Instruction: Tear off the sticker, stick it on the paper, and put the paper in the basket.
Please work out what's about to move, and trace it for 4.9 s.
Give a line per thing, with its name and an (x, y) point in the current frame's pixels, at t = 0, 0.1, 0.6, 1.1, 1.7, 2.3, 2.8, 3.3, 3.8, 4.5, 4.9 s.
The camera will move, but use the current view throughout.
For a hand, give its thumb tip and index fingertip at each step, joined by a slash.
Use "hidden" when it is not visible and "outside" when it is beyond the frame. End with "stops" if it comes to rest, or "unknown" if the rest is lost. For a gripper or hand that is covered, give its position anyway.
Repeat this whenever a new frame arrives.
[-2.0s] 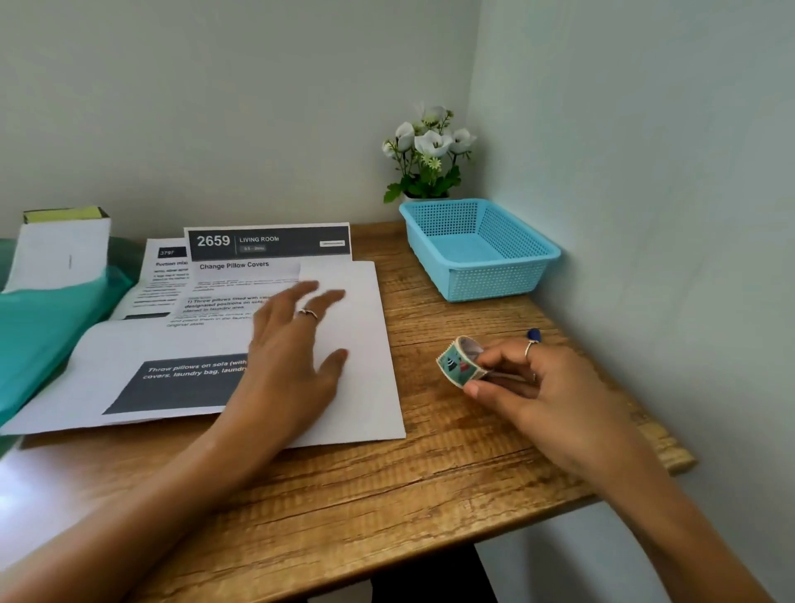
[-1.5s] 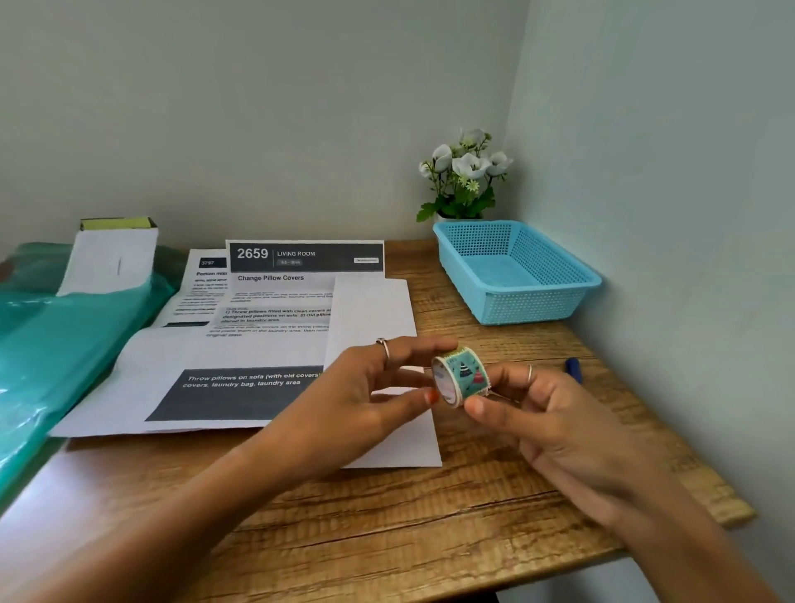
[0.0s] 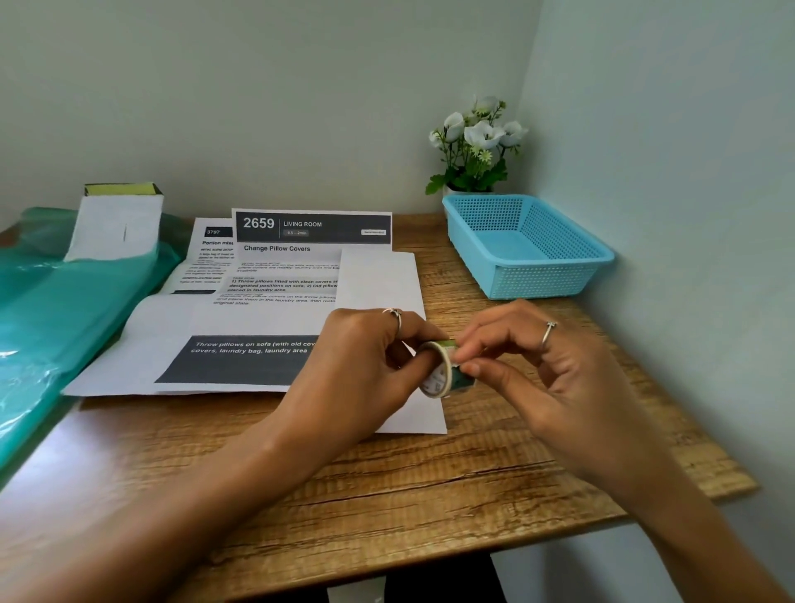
roll of stickers: (443, 369) (450, 368) (501, 362) (535, 367) (540, 388) (557, 390) (573, 394) (563, 395) stops
small teal sticker: (461, 375) (467, 374) (512, 360) (561, 366) (578, 353) (580, 356) (596, 344) (562, 343) (438, 383) (418, 404) (417, 408)
left hand: (436, 348)/(449, 334) (439, 349)/(453, 339) (486, 349)/(485, 354) (515, 363)/(508, 365) (532, 371)/(522, 373) (541, 365)/(523, 364) (578, 375)/(535, 355) (472, 316)/(450, 328) (383, 381)/(398, 350) (380, 400)/(404, 360) (368, 403)/(409, 393)
right hand: (458, 365)/(451, 357) (469, 363)/(461, 356) (533, 361)/(528, 351) (582, 373)/(578, 363) (598, 347)/(596, 342) (597, 350)/(599, 345) (615, 339)/(616, 331) (566, 340)/(577, 329) (449, 395)/(441, 367) (440, 412)/(420, 389) (437, 417)/(419, 393)

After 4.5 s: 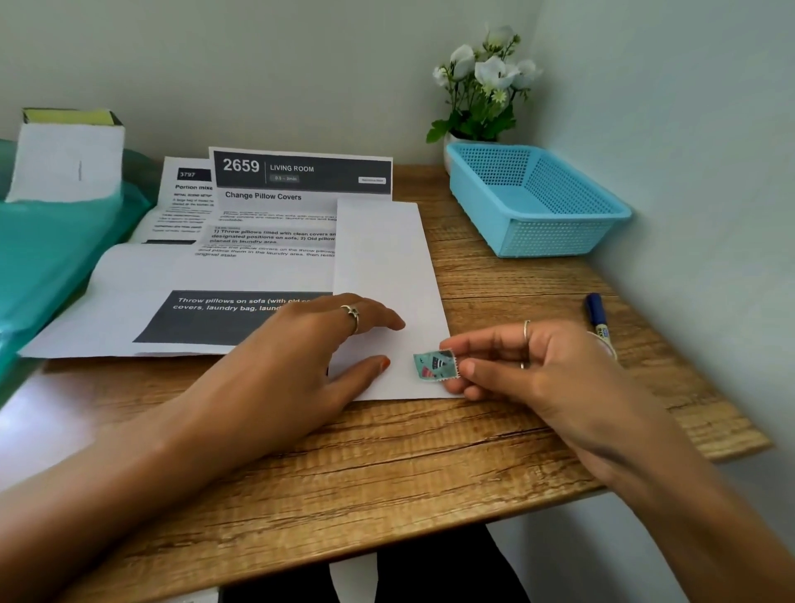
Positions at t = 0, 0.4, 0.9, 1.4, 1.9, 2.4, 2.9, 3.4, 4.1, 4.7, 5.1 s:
small teal sticker: (436, 364) (435, 369) (435, 370) (437, 374) (430, 379) (428, 374) (431, 374) (432, 382) (431, 376) (399, 352) (449, 243)
plain white envelope: (388, 290) (388, 290) (388, 290) (388, 290) (388, 290) (388, 290) (388, 290) (388, 290) (408, 287) (389, 248) (421, 142)
left hand: (396, 360)/(421, 317) (385, 363)/(426, 354) (370, 367)/(418, 368) (370, 372)/(421, 370) (364, 373)/(421, 367) (365, 374)/(419, 371) (370, 378)/(415, 376) (376, 346)/(412, 331) (384, 296)/(383, 245) (337, 266)/(337, 212) (372, 177)/(366, 127)
right hand: (460, 373)/(439, 349) (458, 378)/(438, 353) (455, 363)/(436, 352) (468, 366)/(437, 346) (455, 379)/(395, 317) (435, 387)/(412, 313) (444, 389)/(430, 304) (457, 362)/(451, 309) (433, 349)/(439, 276) (428, 270)/(442, 195) (449, 222)/(473, 124)

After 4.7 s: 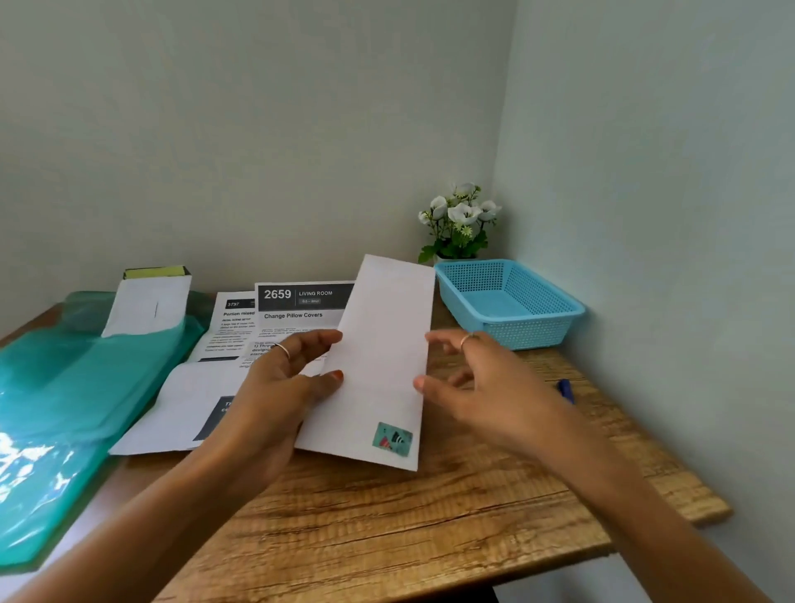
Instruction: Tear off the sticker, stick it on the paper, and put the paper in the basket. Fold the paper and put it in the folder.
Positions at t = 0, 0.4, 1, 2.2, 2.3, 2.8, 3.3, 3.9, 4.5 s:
small teal sticker: (393, 439) (423, 350) (577, 314) hidden hidden (570, 319) stops
plain white envelope: (380, 357) (395, 287) (534, 296) (502, 307) stops
printed sheet numbered 2659: (292, 326) (292, 326) (292, 326) (292, 326) (292, 326) (285, 351) (282, 350) (275, 392) (292, 398)
left hand: (343, 373)/(343, 333) (366, 308)/(362, 276) (523, 307)/(510, 297) (377, 308)/(385, 304) (333, 308)/(341, 306) (282, 348)/(261, 314) (286, 362)/(223, 299) (272, 342)/(271, 316) (280, 361)/(283, 331)
right hand: (407, 372)/(417, 316) (420, 337)/(433, 268) (560, 309)/(550, 301) (447, 286)/(464, 263) (412, 289)/(428, 262) (314, 308)/(316, 250) (318, 308)/(311, 298) (305, 349)/(287, 347) (296, 363)/(300, 335)

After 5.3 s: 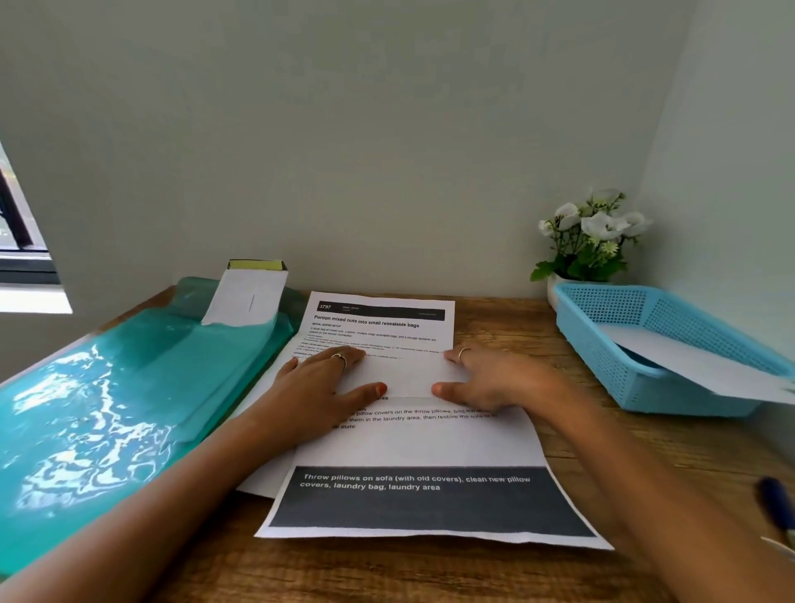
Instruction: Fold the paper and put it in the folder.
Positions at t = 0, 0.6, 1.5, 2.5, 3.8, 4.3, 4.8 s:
printed sheet numbered 2659: (420, 429) (424, 419) (391, 407) (384, 372) (381, 294) (380, 294) (389, 321)
left hand: (384, 384)/(365, 342) (392, 385)/(382, 327) (338, 344)/(347, 361) (292, 297)/(314, 301) (290, 308)/(296, 284) (289, 316)/(296, 298) (266, 295)/(305, 310)
right hand: (429, 385)/(441, 345) (443, 384)/(442, 340) (416, 423)/(443, 407) (428, 295)/(455, 310) (461, 316)/(459, 286) (479, 275)/(461, 288) (470, 312)/(464, 306)

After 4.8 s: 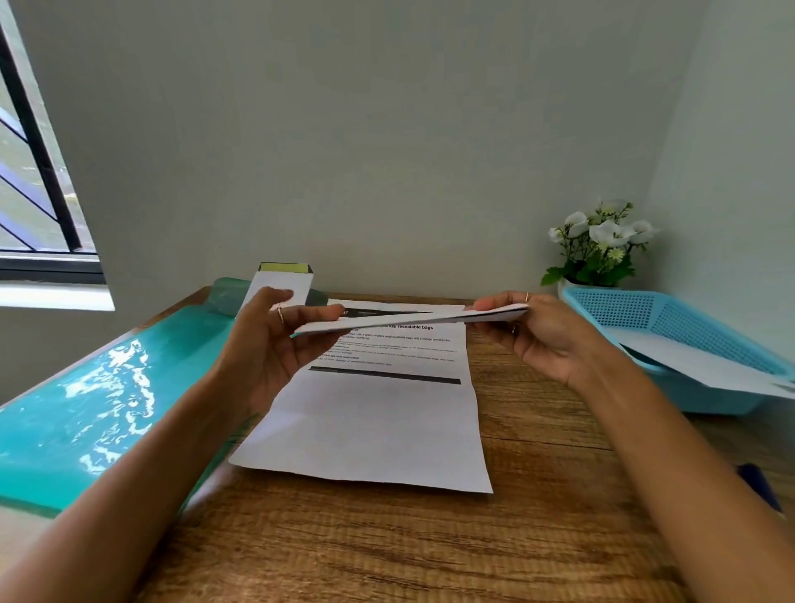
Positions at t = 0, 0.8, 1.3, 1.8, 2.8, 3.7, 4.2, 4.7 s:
printed sheet numbered 2659: (407, 318) (424, 371) (397, 338) (411, 325) (362, 368) (355, 387) stops
white envelope with yellow flap: (276, 285) (276, 285) (276, 285) (276, 285) (276, 285) (276, 285) (246, 305) (253, 297)
left hand: (299, 293)/(333, 307) (352, 328)/(364, 301) (314, 305)/(322, 278) (321, 308)/(324, 304) (274, 324)/(277, 326) (279, 339)/(280, 347) stops
right hand: (482, 311)/(476, 306) (399, 305)/(391, 300) (450, 321)/(447, 320) (476, 299)/(480, 304) (345, 300)/(346, 306) (310, 292)/(309, 280) (282, 291)/(294, 281) (291, 290)/(291, 289)

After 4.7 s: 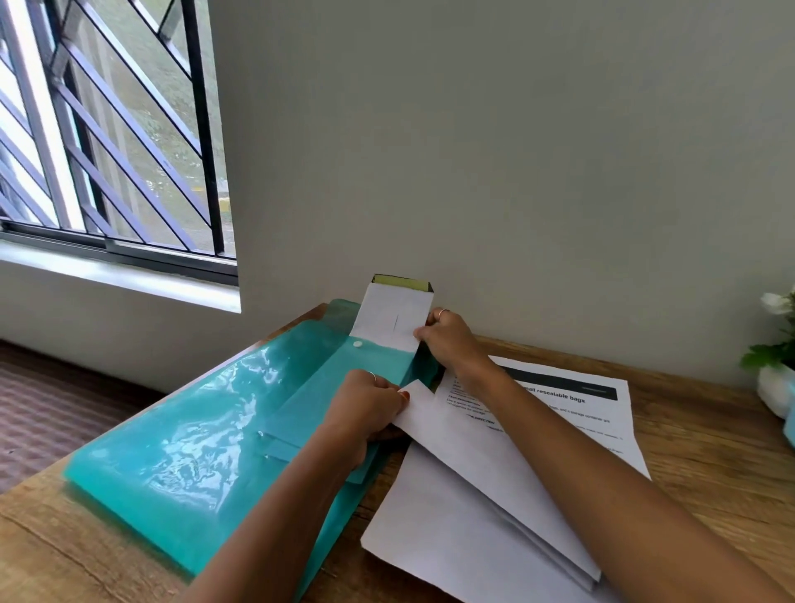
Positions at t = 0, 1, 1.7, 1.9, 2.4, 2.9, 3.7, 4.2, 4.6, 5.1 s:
printed sheet numbered 2659: (488, 466) (504, 473) (342, 331) (310, 316) (489, 345) (612, 389) (792, 400) outside outside outside
white envelope with yellow flap: (385, 333) (512, 269) (520, 420) (491, 452) (507, 455) (507, 455) (491, 432) (505, 440) (452, 446) (454, 459)
left hand: (409, 387)/(406, 394) (410, 386)/(414, 391) (247, 315)/(247, 308) (213, 307)/(213, 296) (389, 326)/(388, 320) (475, 337)/(484, 333) (642, 518)/(600, 403) (670, 519)/(622, 388) (628, 539)/(580, 455) (645, 533)/(577, 426)
right hand: (417, 326)/(415, 324) (585, 271)/(591, 259) (603, 463)/(612, 425) (621, 467)/(629, 492) (736, 381)/(686, 439) (725, 427)/(711, 392) outside outside outside outside

